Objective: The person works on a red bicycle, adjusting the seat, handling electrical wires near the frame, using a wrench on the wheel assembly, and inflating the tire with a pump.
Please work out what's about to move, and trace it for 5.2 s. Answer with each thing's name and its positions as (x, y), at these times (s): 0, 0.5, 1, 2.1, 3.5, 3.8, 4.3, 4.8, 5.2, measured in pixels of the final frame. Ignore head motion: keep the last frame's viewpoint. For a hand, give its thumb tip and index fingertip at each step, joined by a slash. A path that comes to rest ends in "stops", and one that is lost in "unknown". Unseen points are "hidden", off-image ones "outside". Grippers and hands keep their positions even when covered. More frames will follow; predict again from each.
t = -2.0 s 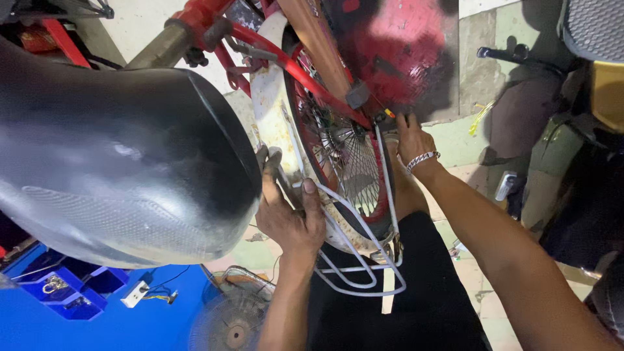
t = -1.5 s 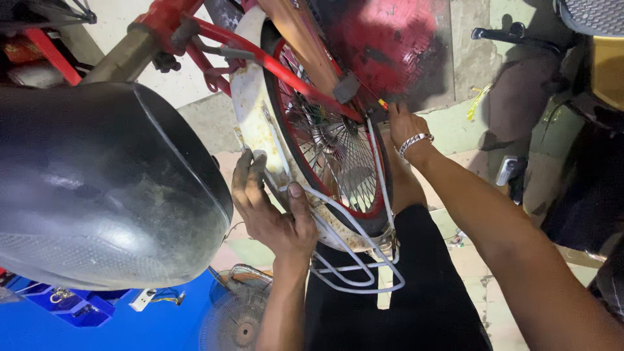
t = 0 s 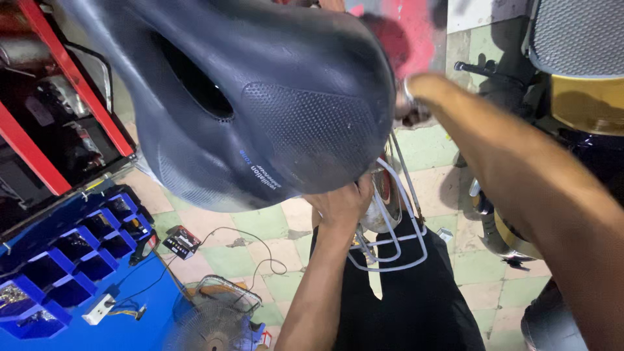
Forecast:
silver combination wrench: hidden (390, 123) (389, 91) (412, 239) (411, 253) (406, 249) (403, 247) (398, 247) (397, 244)
gray wire bicycle rack: (385, 220) (390, 209) (377, 211) (372, 204) (391, 218) (385, 215) (403, 214) (404, 211) (408, 210)
left hand: (363, 163)/(344, 149) (359, 142)/(339, 132) (312, 184)/(317, 180) (264, 96)/(252, 83) (310, 122)/(295, 114) (302, 129)/(289, 119) (260, 82)/(251, 75) (261, 78)/(255, 72) (258, 72)/(254, 66)
right hand: (390, 106)/(399, 109) (393, 124)/(395, 129) (387, 101)/(391, 114) (393, 233)/(391, 234) (398, 237)/(401, 233) (402, 248)/(406, 239) (400, 244)/(402, 235) (396, 241)/(398, 234) (393, 241)/(398, 237)

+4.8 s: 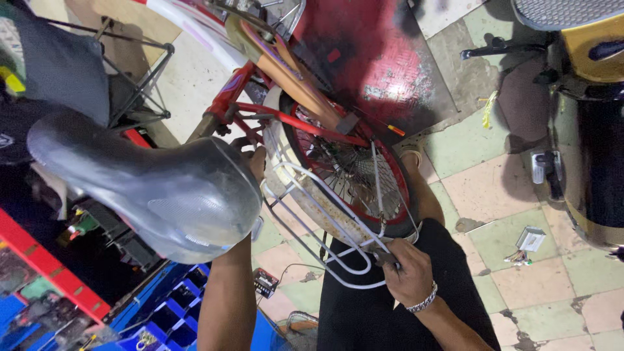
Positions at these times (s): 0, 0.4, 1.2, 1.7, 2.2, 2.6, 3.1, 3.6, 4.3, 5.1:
silver combination wrench: (386, 257) (384, 256) (427, 239) (357, 327) (242, 261) (182, 270) (41, 195) outside outside outside
gray wire bicycle rack: (325, 226) (324, 225) (322, 251) (316, 247) (313, 256) (313, 256) hidden hidden hidden hidden
left hand: (235, 147)/(235, 143) (232, 144)/(233, 139) (224, 137)/(231, 130) (240, 168)/(250, 162) (204, 240)/(212, 237) (147, 229)/(155, 226) (29, 189)/(40, 186) outside outside outside
right hand: (384, 252)/(383, 245) (381, 252)/(382, 248) (417, 250)/(420, 246) (349, 321)/(355, 312) (239, 275)/(254, 266) (176, 281)/(189, 271) (35, 207)/(58, 196) outside outside outside

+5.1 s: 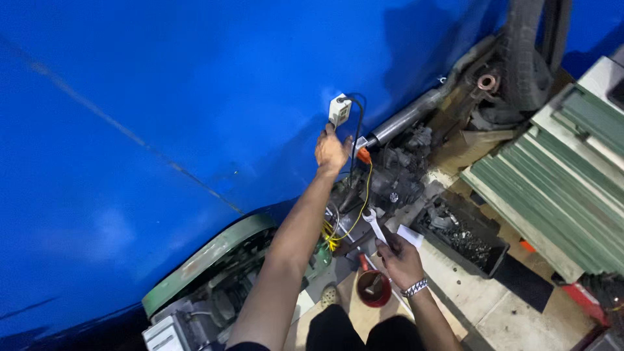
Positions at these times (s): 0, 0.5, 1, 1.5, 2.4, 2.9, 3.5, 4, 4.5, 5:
silver combination wrench: (378, 231) (379, 171) (376, 145) (374, 139) (373, 143) (374, 142) (373, 140) (364, 165) (291, 350) outside
left hand: (349, 139)/(329, 126) (338, 121)/(331, 115) (338, 121)/(331, 115) (338, 120)/(331, 114) (338, 119)/(332, 115) (339, 119)/(332, 115) (337, 120)/(331, 116) (342, 156)/(329, 162) outside outside
right hand: (378, 244)/(379, 241) (386, 174)/(385, 174) (384, 150)/(385, 152) (381, 146)/(382, 147) (381, 148)/(381, 148) (381, 147)/(382, 148) (380, 145)/(381, 148) (371, 169)/(372, 170) outside/(308, 348) outside

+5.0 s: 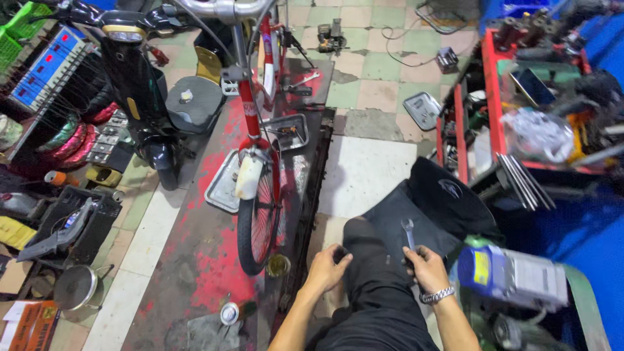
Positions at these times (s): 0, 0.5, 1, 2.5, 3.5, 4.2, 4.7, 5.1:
silver combination wrench: (410, 241) (367, 112) (357, 24) outside outside outside (329, 57) (306, 84)
left hand: (349, 256)/(343, 253) (364, 117)/(361, 125) (352, 34)/(352, 43) outside outside outside (352, 48)/(356, 56) (316, 126)/(320, 125)
right hand: (404, 247)/(405, 256) (370, 118)/(369, 120) (362, 23)/(358, 32) outside outside outside (330, 61)/(332, 63) (318, 88)/(320, 92)

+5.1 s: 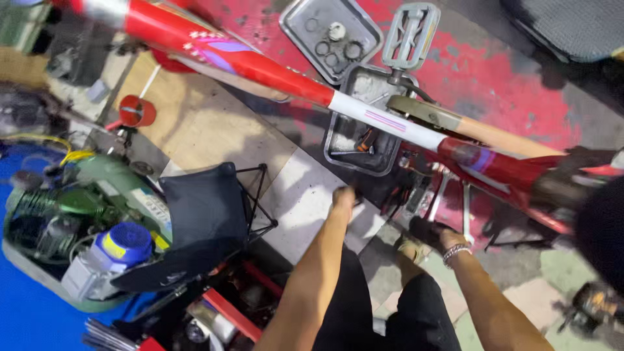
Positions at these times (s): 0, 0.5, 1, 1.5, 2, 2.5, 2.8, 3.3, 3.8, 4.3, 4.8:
small metal bolt: hidden hidden hidden hidden (391, 276) outside outside (475, 350) (451, 272) (529, 220) (543, 219)
left hand: (359, 176)/(361, 183) (343, 154)/(340, 153) (372, 153)/(369, 150) (367, 152)/(364, 151) (383, 274)/(395, 264) outside/(472, 333) outside (477, 326)/(445, 330) (455, 280)/(455, 270) (535, 227)/(524, 210) (546, 228)/(535, 213)
right hand: (434, 217)/(431, 216) (390, 259)/(386, 254) (379, 270)/(380, 264) (381, 266)/(382, 267) (412, 294)/(399, 281) outside/(484, 347) outside outside (516, 292)/(523, 279) (589, 242)/(592, 229) (591, 245)/(592, 235)

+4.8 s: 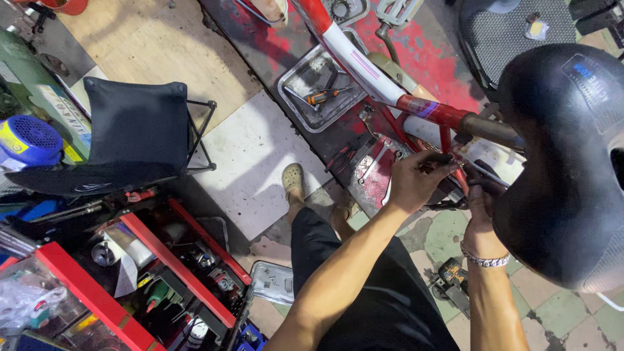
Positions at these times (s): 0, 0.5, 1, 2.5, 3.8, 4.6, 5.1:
left hand: (453, 169)/(448, 160) (455, 165)/(452, 157) (452, 166)/(443, 152) (452, 162)/(448, 146) (450, 156)/(456, 164) stops
right hand: (473, 187)/(475, 182) (470, 188)/(474, 181) (469, 186)/(469, 181) (467, 157)/(479, 138) (474, 158)/(466, 141) (465, 152)/(464, 131) (466, 148)/(468, 124)

